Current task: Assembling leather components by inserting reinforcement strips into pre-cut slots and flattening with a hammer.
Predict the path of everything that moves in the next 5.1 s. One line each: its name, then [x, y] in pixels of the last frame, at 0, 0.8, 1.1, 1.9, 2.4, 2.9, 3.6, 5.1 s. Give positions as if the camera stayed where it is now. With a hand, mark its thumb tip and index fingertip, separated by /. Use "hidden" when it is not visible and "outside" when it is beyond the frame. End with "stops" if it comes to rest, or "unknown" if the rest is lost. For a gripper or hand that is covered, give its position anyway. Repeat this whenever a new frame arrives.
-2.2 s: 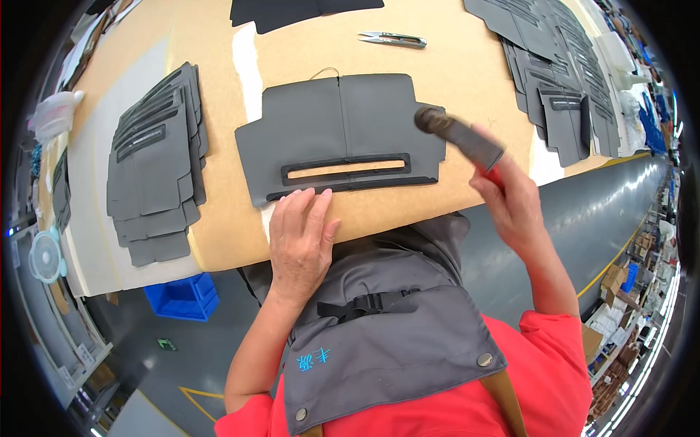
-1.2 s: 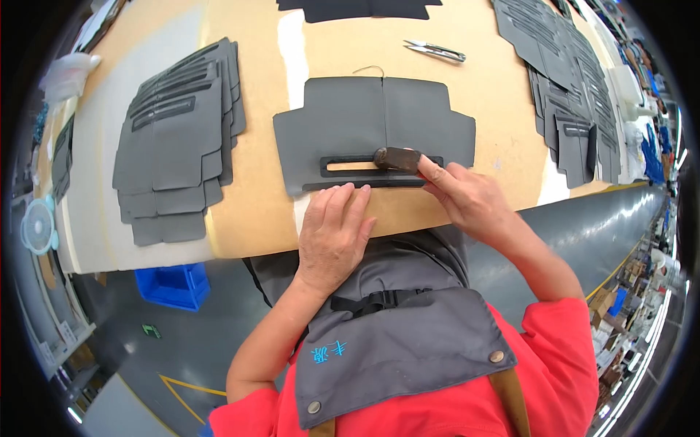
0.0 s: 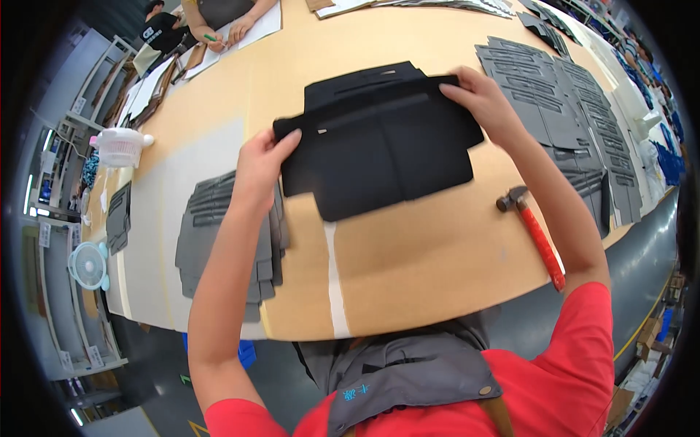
grey and black leather panel with open slot: [381, 147] [366, 111] stops
grey leather panel with slit: [206, 245] [227, 245] [195, 239] [384, 280] [377, 273] [375, 272] [369, 275] [377, 288]
left hand: [295, 139]/[296, 137] [193, 234]/[192, 225] [171, 271]/[166, 259] [367, 280]/[355, 248] [369, 282]/[350, 244] [369, 284]/[349, 249] [362, 269]/[340, 234] [400, 274]/[379, 241]
right hand: [440, 93]/[442, 92] [261, 208]/[268, 193] [252, 222]/[255, 212] [367, 232]/[371, 226] [370, 242]/[362, 234] [375, 250]/[350, 235] [377, 246]/[357, 233] [410, 252]/[391, 241]

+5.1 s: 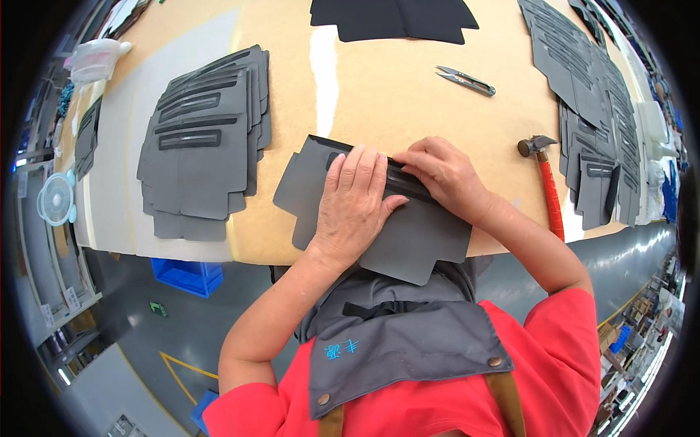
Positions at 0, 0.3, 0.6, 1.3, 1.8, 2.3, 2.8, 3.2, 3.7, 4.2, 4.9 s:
grey leather panel with slit: [381, 210] [380, 210] [381, 210] [370, 210] [368, 211] [390, 194] [398, 170] [389, 165] [388, 159] [388, 166] [406, 154]
metal thread snips: [466, 81] [466, 81] [466, 81] [466, 81] [466, 81] [465, 67] [415, 142] [410, 155] [398, 176] [408, 140] [432, 142]
left hand: [400, 198]/[383, 155] [402, 201]/[387, 158] [407, 202]/[395, 161] [423, 213]/[419, 173] [426, 215]/[431, 180] [358, 160]/[347, 156] [360, 165]/[369, 166] [360, 169]/[365, 171] [362, 170]/[365, 174] [352, 159]/[355, 164] [346, 156]/[352, 163]
right hand: [416, 175]/[397, 158] [424, 179]/[405, 160] [432, 185]/[413, 165] [452, 199]/[437, 179] [460, 203]/[443, 189] [459, 73]/[465, 68] [406, 151]/[401, 155] [412, 164]/[402, 145] [406, 191]/[400, 163] [382, 138]/[394, 144] [409, 154]/[416, 156]

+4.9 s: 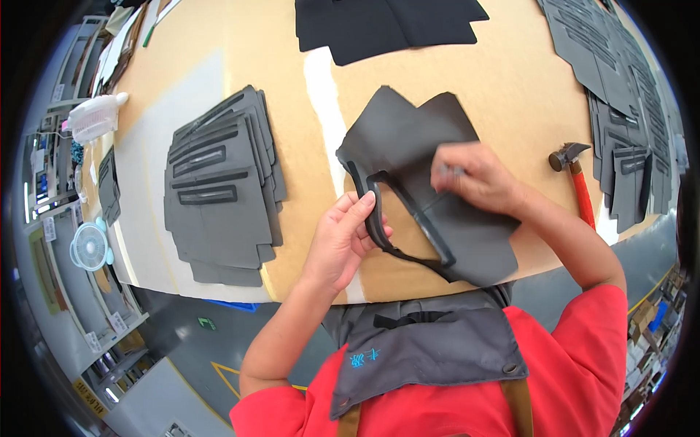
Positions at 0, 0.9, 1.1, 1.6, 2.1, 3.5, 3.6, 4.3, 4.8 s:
grey leather panel with slit: [427, 186] [427, 197] [426, 198] [427, 199] [412, 198] [422, 189] stops
metal thread snips: [452, 172] [414, 221] [413, 221] [412, 222] [411, 217] [418, 248] [417, 248] [420, 253] [415, 253]
left hand: [364, 196]/[372, 200] [385, 227]/[388, 214] [384, 228]/[389, 214] [384, 230]/[389, 216] [355, 220]/[367, 216] [383, 246]/[393, 254] [386, 245]/[395, 251] [389, 251]/[393, 251] [390, 253]/[395, 253]
right hand: [429, 188]/[438, 186] [429, 219]/[409, 225] [427, 220]/[408, 223] [426, 220]/[408, 230] [421, 218]/[410, 209] [439, 247]/[434, 260] [437, 246]/[431, 255] [440, 250]/[435, 262] [435, 252]/[433, 265]

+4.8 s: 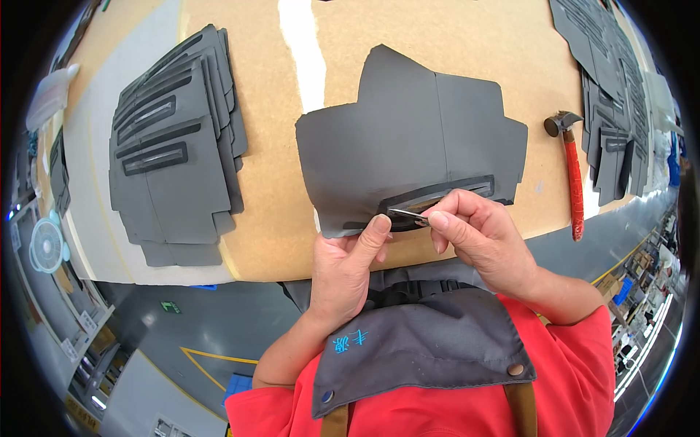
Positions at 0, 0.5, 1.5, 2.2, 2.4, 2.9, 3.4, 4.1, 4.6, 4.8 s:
grey leather panel with slit: [412, 144] [416, 144] [414, 155] [414, 159] [416, 161] [440, 147] [425, 198] [419, 205] [409, 199] [410, 200]
metal thread snips: [416, 215] [419, 210] [422, 204] [422, 205] [425, 207] [456, 213] [427, 134] [411, 133] [420, 160] [417, 162]
left hand: [380, 215]/[384, 215] [387, 220]/[388, 216] [383, 223]/[386, 219] [386, 225]/[388, 223] [386, 226]/[386, 224] [382, 45]/[355, 27] [376, 197]/[315, 126] [382, 195]/[381, 171] [378, 176]/[376, 162] [383, 178]/[379, 164]
right hand: [434, 214]/[429, 230] [433, 212]/[431, 224] [429, 214]/[437, 196] [431, 208]/[440, 200] [437, 209]/[444, 201] [440, 206]/[437, 200] [419, 165]/[426, 136] [399, 143]/[407, 133] [434, 167]/[417, 152] [425, 172]/[410, 157]

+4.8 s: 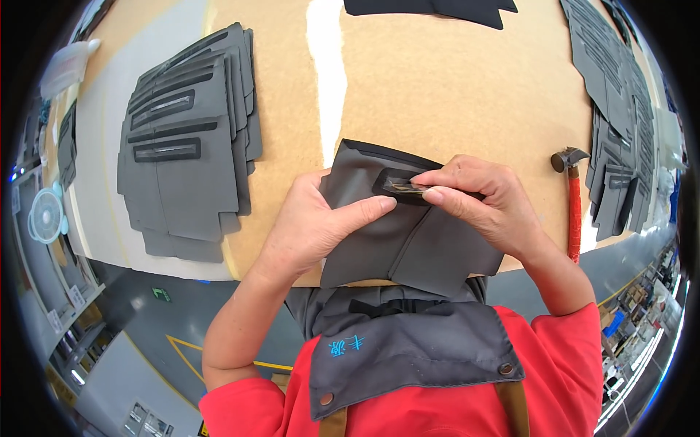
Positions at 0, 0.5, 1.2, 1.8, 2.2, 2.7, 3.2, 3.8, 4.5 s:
grey leather panel with slit: [413, 222] [412, 227] [414, 228] [418, 226] [432, 230] [433, 236] [433, 237] [409, 222] [404, 233]
metal thread snips: [424, 187] [422, 190] [421, 192] [441, 202] [434, 222] [429, 221] [429, 221] [505, 88] [505, 88]
left hand: [390, 200]/[388, 184] [395, 207]/[390, 189] [395, 212]/[389, 191] [379, 195]/[380, 183] [389, 207]/[397, 201] [392, 216]/[397, 206] [392, 219]/[396, 210] [345, 184]/[339, 169] [349, 200]/[338, 195]
right hand: [430, 197]/[418, 181] [428, 197]/[417, 186] [429, 194]/[419, 190] [458, 214]/[441, 200] [450, 228]/[432, 227] [444, 227]/[430, 227] [441, 226]/[429, 227] [389, 183]/[388, 156] [372, 195]/[369, 190]

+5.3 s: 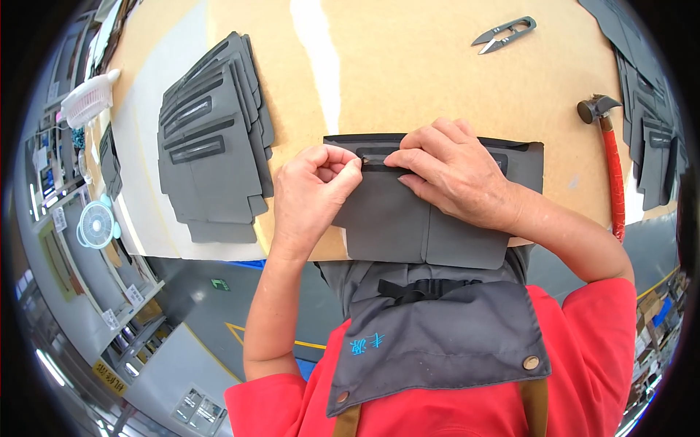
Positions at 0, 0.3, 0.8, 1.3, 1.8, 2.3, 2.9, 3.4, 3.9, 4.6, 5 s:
grey leather panel with slit: [429, 200] [429, 200] [428, 200] [429, 200] [425, 196] [417, 188] [418, 186] [424, 182] stops
left hand: [352, 162]/[350, 163] [353, 165]/[349, 167] [348, 163]/[347, 167] [356, 161]/[344, 157] [444, 140]/[438, 105] [455, 148]/[443, 146] [460, 149]/[453, 151] [450, 149]/[448, 120] [432, 188]/[436, 178] unknown
right hand: [414, 179]/[399, 164] [412, 180]/[398, 165] [408, 180]/[390, 162] [409, 180]/[398, 165] [514, 152]/[518, 123] [477, 153]/[478, 144] [472, 156]/[479, 143] [487, 136]/[493, 132] [493, 128]/[499, 127] [495, 126]/[503, 133] [494, 131]/[502, 133]

